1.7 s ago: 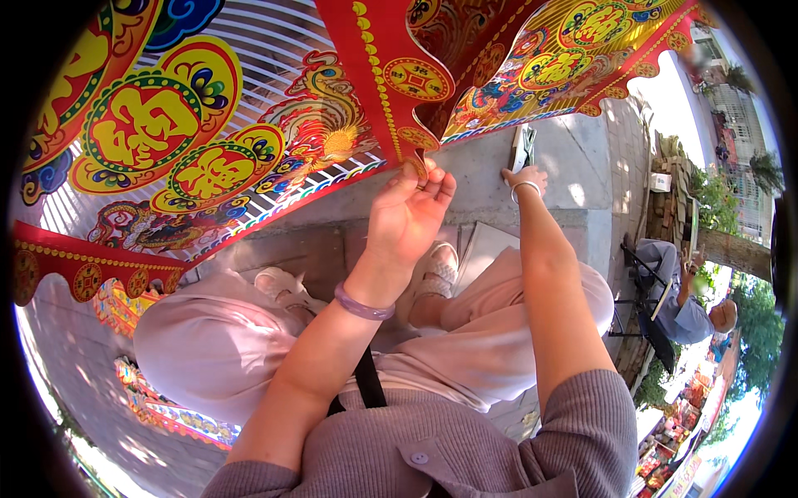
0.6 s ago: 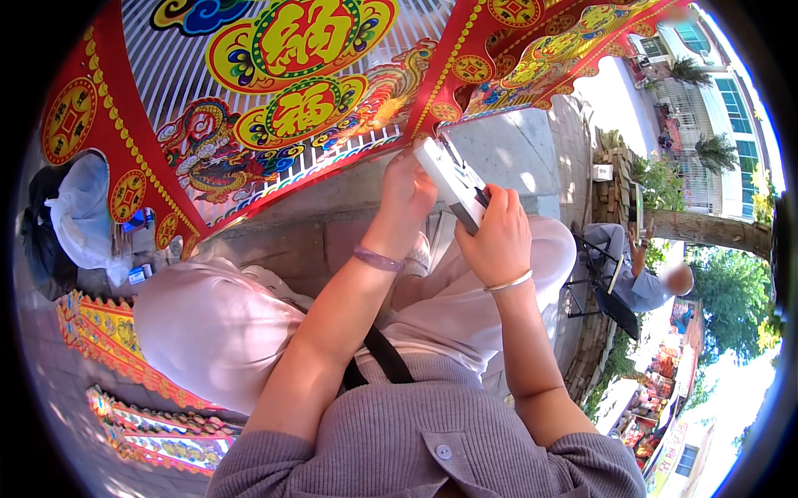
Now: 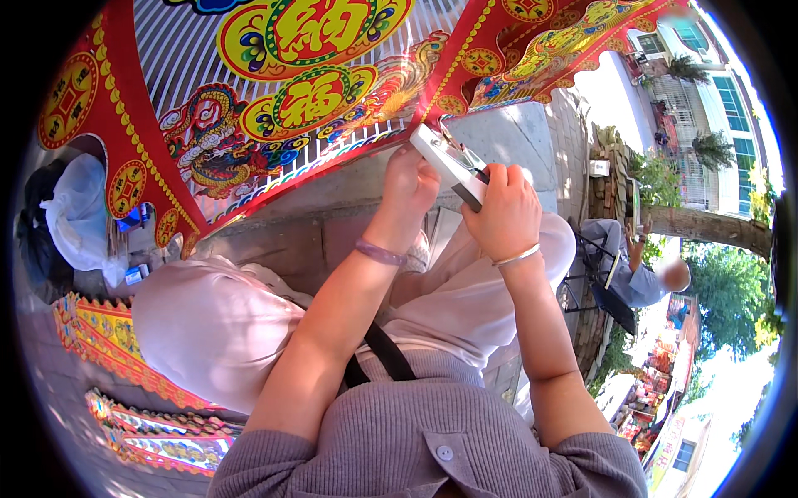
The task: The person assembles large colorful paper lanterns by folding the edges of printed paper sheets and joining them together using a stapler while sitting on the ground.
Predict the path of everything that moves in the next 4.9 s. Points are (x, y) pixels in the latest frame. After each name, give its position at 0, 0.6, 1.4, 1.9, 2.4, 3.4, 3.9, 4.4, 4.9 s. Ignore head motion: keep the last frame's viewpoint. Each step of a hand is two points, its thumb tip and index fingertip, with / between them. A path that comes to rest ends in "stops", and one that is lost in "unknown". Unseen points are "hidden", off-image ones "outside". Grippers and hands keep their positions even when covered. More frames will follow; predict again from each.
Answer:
white plier stapler: (451, 164) (451, 168) (442, 174) (443, 166) (455, 166) (496, 151) (507, 176) stops
assembled silver and gold paper lantern: (355, 81) (357, 84) (361, 87) (360, 91) (361, 96) (367, 18) (350, 16) (350, 18) outside
left hand: (425, 135)/(432, 121) (416, 133)/(429, 123) (407, 138)/(421, 134) (414, 139)/(422, 129) (404, 136)/(411, 132) (375, 146)/(372, 128) (377, 148)/(379, 117) (384, 141)/(378, 113) (385, 137)/(372, 120)
right hand: (474, 201)/(488, 176) (477, 197)/(490, 166) (462, 208)/(480, 174) (460, 200)/(478, 173) (485, 186)/(487, 155) (455, 145)/(467, 141) (399, 139)/(418, 134) (399, 135)/(408, 140) (392, 152)/(399, 156)

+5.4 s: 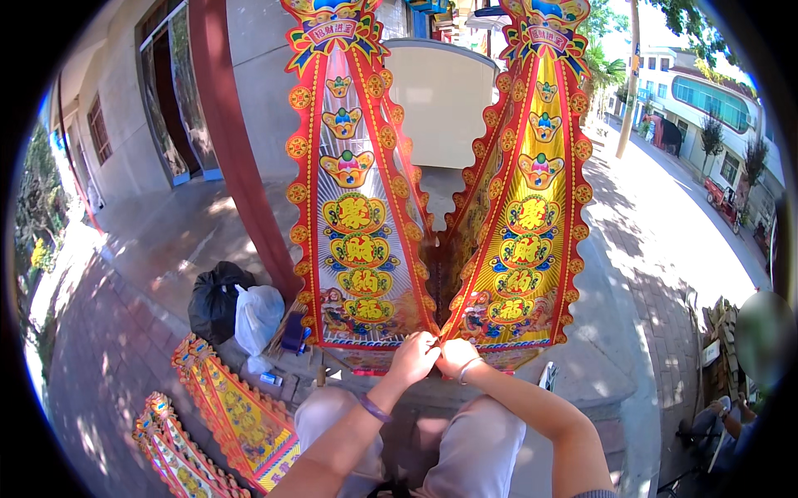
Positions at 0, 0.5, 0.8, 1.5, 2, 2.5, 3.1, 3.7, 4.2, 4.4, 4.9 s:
assembled silver and gold paper lantern: (430, 224) (430, 249) (436, 256) (431, 237) (433, 266) (431, 261) (422, 262) (430, 264) (471, 295) (510, 406) outside
left hand: (434, 348)/(430, 340) (319, 296)/(289, 273) (322, 312)/(312, 299) (334, 295)/(327, 282) (323, 316)/(326, 311) (306, 316)/(304, 310) (301, 232)/(301, 230) (294, 224)/(296, 223) unknown
right hand: (433, 355)/(443, 360) (441, 348)/(450, 357) (446, 344)/(457, 354) (467, 333)/(475, 343) (453, 344)/(460, 351) (441, 343)/(441, 345) (446, 347)/(447, 348) (448, 336)/(450, 339) (452, 362)/(454, 369) (477, 476)/(473, 482) outside

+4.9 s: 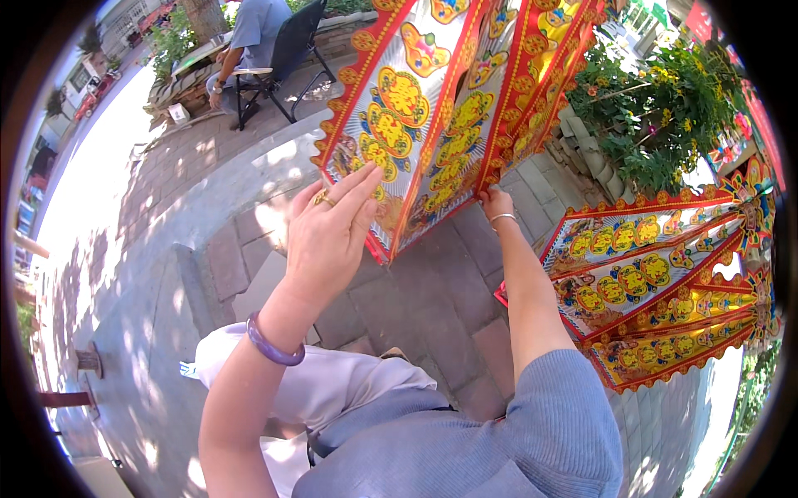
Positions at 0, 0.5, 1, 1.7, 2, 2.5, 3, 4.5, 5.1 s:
assembled silver and gold paper lantern: (449, 112) (483, 128) (516, 161) (489, 181) hidden hidden hidden hidden hidden
folded yellow printed paper sheet: (443, 487) (443, 487) (443, 487) (443, 487) (443, 487) (443, 487) (437, 479) (425, 493) outside
left hand: (357, 201)/(365, 171) (142, 316)/(144, 299) (122, 401)/(125, 392) (175, 490)/(174, 484) outside (453, 497)/(465, 493) (460, 448)/(467, 444) (461, 484)/(465, 480) outside
right hand: (479, 193)/(485, 197) (513, 207)/(517, 209) (532, 213)/(535, 213) (402, 320)/(404, 320) (281, 318)/(283, 316) (190, 369)/(193, 366) outside outside outside

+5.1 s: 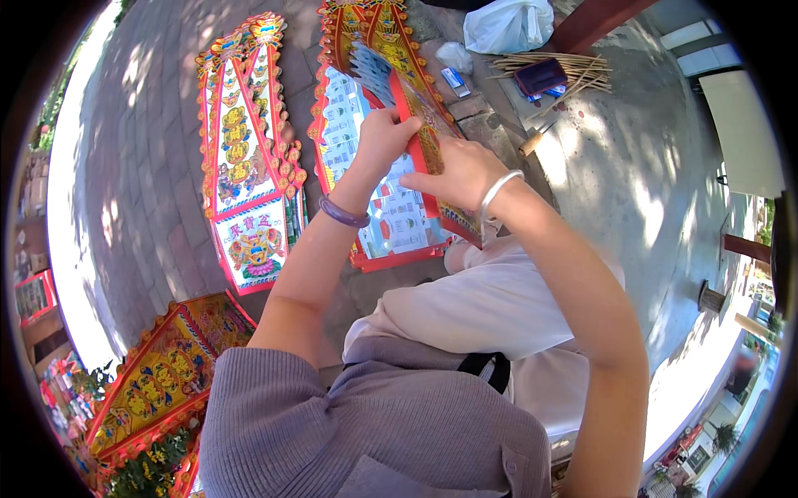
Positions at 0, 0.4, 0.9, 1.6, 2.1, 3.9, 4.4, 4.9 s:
folded yellow printed paper sheet: (418, 118) (457, 125) (493, 123) (443, 143) (446, 140) hidden (662, 382) (680, 447)
folded yellow printed paper sheet: (380, 199) (380, 199) (392, 148) (329, 119) (310, 108) hidden hidden (768, 177)
left hand: (416, 122)/(412, 131) (409, 134)/(384, 116) (366, 179)/(360, 174) (296, 111)/(293, 101) (241, 105)/(239, 92) unknown
right hand: (426, 178)/(441, 151) (510, 142)/(511, 139) (552, 147)/(551, 143) (476, 142)/(483, 153) (484, 145)/(487, 145) unknown

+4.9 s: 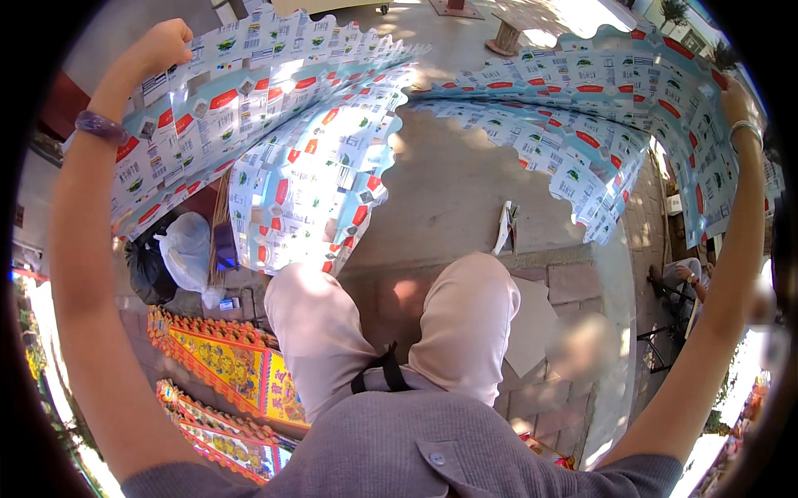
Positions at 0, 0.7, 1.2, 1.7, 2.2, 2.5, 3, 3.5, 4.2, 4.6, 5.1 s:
folded yellow printed paper sheet: (605, 131) (490, 210) (480, 215) (508, 175) (361, 208) (311, 201) (246, 102) (334, 138) (357, 210) (368, 213) (376, 228)
folded yellow printed paper sheet: (268, 137) (302, 190) (322, 199) (294, 181) (243, 203) (222, 123) (122, 336) (222, 113) (256, 195) (260, 206) (282, 193)
left hand: (180, 54)/(186, 44) (255, 147)/(273, 129) (272, 162)/(291, 145) (300, 94)/(286, 108) (309, 106)/(298, 106) (297, 60)/(296, 53) outside (360, 248)/(354, 236) (387, 291)/(384, 280) (394, 297)/(387, 286) (396, 311)/(394, 293)
right hand: (726, 85)/(721, 67) (574, 213)/(573, 218) (527, 248)/(527, 257) (505, 57)/(509, 72) (282, 110)/(295, 130) (374, 142)/(384, 157) (330, 59)/(355, 49) (423, 122)/(407, 120) (436, 191)/(430, 194) (452, 193)/(446, 197) (461, 205)/(456, 202)

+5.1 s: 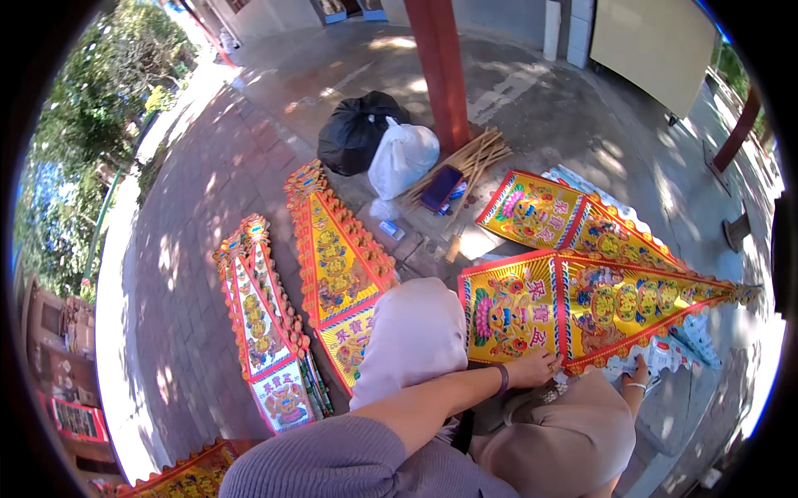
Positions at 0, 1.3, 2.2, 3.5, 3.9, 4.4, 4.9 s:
folded yellow printed paper sheet: (586, 309) (594, 327) (602, 305) (586, 305) (580, 302) (580, 309) (576, 312)
folded yellow printed paper sheet: (567, 218) (624, 266) (638, 238) (507, 289) (511, 303) stops
left hand: (545, 375)/(557, 363) (520, 360)/(532, 357) (510, 312)/(508, 291) (545, 309)/(545, 305) (551, 314)/(550, 312) (548, 317)/(546, 318) (550, 319)/(548, 319)
right hand: (639, 354)/(636, 350) (632, 366)/(631, 370) (621, 355)/(620, 354) (637, 357)/(637, 357) (660, 337)/(662, 337) (631, 365)/(633, 362) (569, 337)/(565, 335)

